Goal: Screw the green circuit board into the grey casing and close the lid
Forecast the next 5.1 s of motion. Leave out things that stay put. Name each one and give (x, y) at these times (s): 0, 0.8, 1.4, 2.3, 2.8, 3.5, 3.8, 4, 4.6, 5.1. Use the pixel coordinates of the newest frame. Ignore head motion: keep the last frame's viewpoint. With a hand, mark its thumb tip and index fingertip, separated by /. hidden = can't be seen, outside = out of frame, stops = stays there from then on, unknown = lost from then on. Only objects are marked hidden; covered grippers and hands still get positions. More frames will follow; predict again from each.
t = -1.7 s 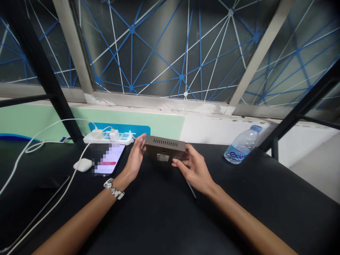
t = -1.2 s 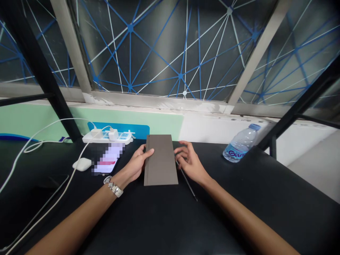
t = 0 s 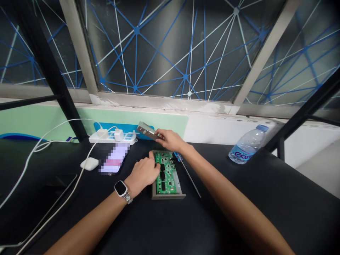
grey casing base with green circuit board: (166, 176) (167, 177) (167, 180) (166, 184) stops
grey metal lid: (150, 132) (161, 143) stops
blue-handled screwdriver: (187, 172) (187, 172) (189, 165) (180, 130) (179, 131) stops
left hand: (159, 164)/(155, 157) (160, 161)/(155, 151) (163, 154)/(171, 152) (160, 159)/(169, 155) (160, 159)/(169, 155) (161, 158)/(170, 152) (165, 157)/(175, 151) stops
right hand: (158, 140)/(156, 136) (175, 154)/(182, 154) (180, 159)/(185, 165) (175, 133)/(175, 136) (175, 134)/(176, 137) (173, 133)/(174, 137) (171, 133)/(172, 135) (169, 133)/(173, 134) (169, 130)/(179, 135) (170, 130)/(172, 133)

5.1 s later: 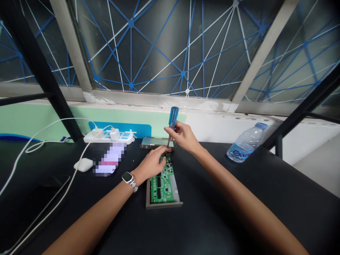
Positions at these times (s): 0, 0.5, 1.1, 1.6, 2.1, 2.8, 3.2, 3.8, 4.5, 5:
left hand: (164, 157)/(173, 152) (165, 156)/(173, 151) (170, 146)/(175, 143) (170, 147)/(172, 147) (171, 147)/(169, 148) (174, 147)/(173, 150) (170, 148)/(171, 147) (173, 148)/(173, 148) (169, 149)/(170, 148) (173, 148)/(172, 150)
right hand: (166, 129)/(169, 132) (165, 129)/(177, 134) (167, 129)/(170, 131) (166, 139)/(171, 140) (169, 139)/(169, 140) (166, 136)/(166, 140) (168, 138)/(169, 139) (164, 141)/(165, 141) (168, 139)/(171, 139) (164, 140)/(166, 141)

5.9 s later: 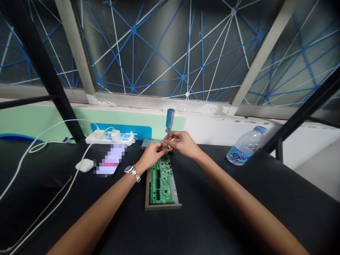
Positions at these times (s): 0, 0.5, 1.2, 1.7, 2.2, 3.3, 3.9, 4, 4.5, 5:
grey casing base with green circuit board: (162, 184) (162, 184) (162, 184) (162, 184) (162, 184) (162, 184) (162, 184) (162, 184) (161, 183) (170, 184)
blue-handled screwdriver: (168, 131) (169, 132) (175, 129) (193, 151) (194, 157) (190, 157) (193, 156) (193, 156) (192, 152) (163, 128)
left hand: (170, 150)/(169, 150) (170, 151)/(170, 151) (162, 152)/(164, 154) (157, 168)/(158, 166) (158, 166)/(159, 167) (156, 160)/(157, 162) (132, 161)/(134, 163) (132, 162)/(134, 163) (152, 162)/(157, 156) (156, 157)/(160, 149)
right hand: (165, 143)/(166, 141) (166, 141)/(170, 141) (170, 139)/(170, 142) (179, 157)/(188, 155) (179, 159)/(188, 159) (181, 155)/(186, 157) (181, 156)/(186, 156) (181, 155)/(186, 156) (180, 154)/(185, 155) (157, 141)/(158, 141)

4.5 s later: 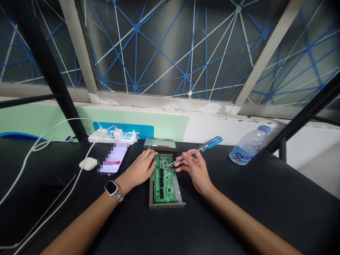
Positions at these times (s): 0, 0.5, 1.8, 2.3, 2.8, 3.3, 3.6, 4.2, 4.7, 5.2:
grey casing base with green circuit board: (165, 181) (174, 183) (175, 184) (175, 184) (175, 184) (179, 177) (180, 177) (178, 182) (175, 185) (175, 185)
blue-handled screwdriver: (197, 151) (166, 127) (164, 131) stops
left hand: (155, 161)/(160, 155) (160, 156)/(164, 148) (160, 155)/(164, 150) (163, 151)/(168, 149) (164, 151)/(168, 150) (166, 161)/(164, 151) (162, 163)/(166, 154) (164, 169)/(166, 148) (163, 152)/(168, 147) (163, 152)/(166, 150)
right hand: (184, 153)/(188, 154) (161, 140)/(162, 140) (161, 142)/(156, 141) (160, 132)/(169, 136) (162, 131)/(170, 136) (161, 131)/(168, 136) (162, 132)/(168, 137) (162, 133)/(166, 136) (163, 133)/(163, 135) (159, 133)/(165, 137)

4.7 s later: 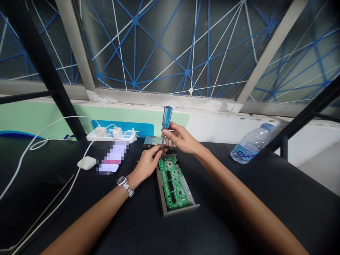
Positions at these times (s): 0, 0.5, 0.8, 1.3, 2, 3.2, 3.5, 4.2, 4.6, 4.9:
left hand: (163, 151)/(168, 146) (163, 151)/(166, 149) (162, 151)/(166, 149) (163, 150)/(164, 150) (162, 151)/(165, 149) (166, 150)/(166, 154) (163, 152)/(165, 150) (165, 150)/(165, 153) (165, 151)/(165, 151) (160, 152)/(160, 152)
right hand: (163, 131)/(163, 133) (159, 132)/(165, 135) (160, 133)/(161, 135) (159, 140)/(162, 143) (160, 140)/(164, 140) (156, 141)/(159, 142) (160, 142)/(164, 142) (155, 142)/(155, 144) (158, 143)/(164, 144) (159, 143)/(157, 145)

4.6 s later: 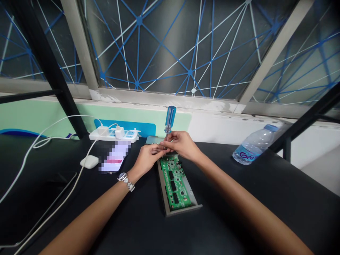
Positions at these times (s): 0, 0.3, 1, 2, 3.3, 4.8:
blue-handled screwdriver: (168, 130) (164, 129) (167, 129) (202, 150) (198, 156) (206, 151)
left hand: (168, 151)/(168, 151) (163, 151)/(163, 151) (164, 166)/(167, 156) (166, 161)/(167, 161) (165, 156)/(167, 157) (155, 178)/(163, 173)
right hand: (161, 143)/(167, 144) (162, 143)/(160, 145) (166, 144)/(161, 144) (190, 152)/(197, 151) (189, 153)/(189, 156) (194, 151)/(195, 153)

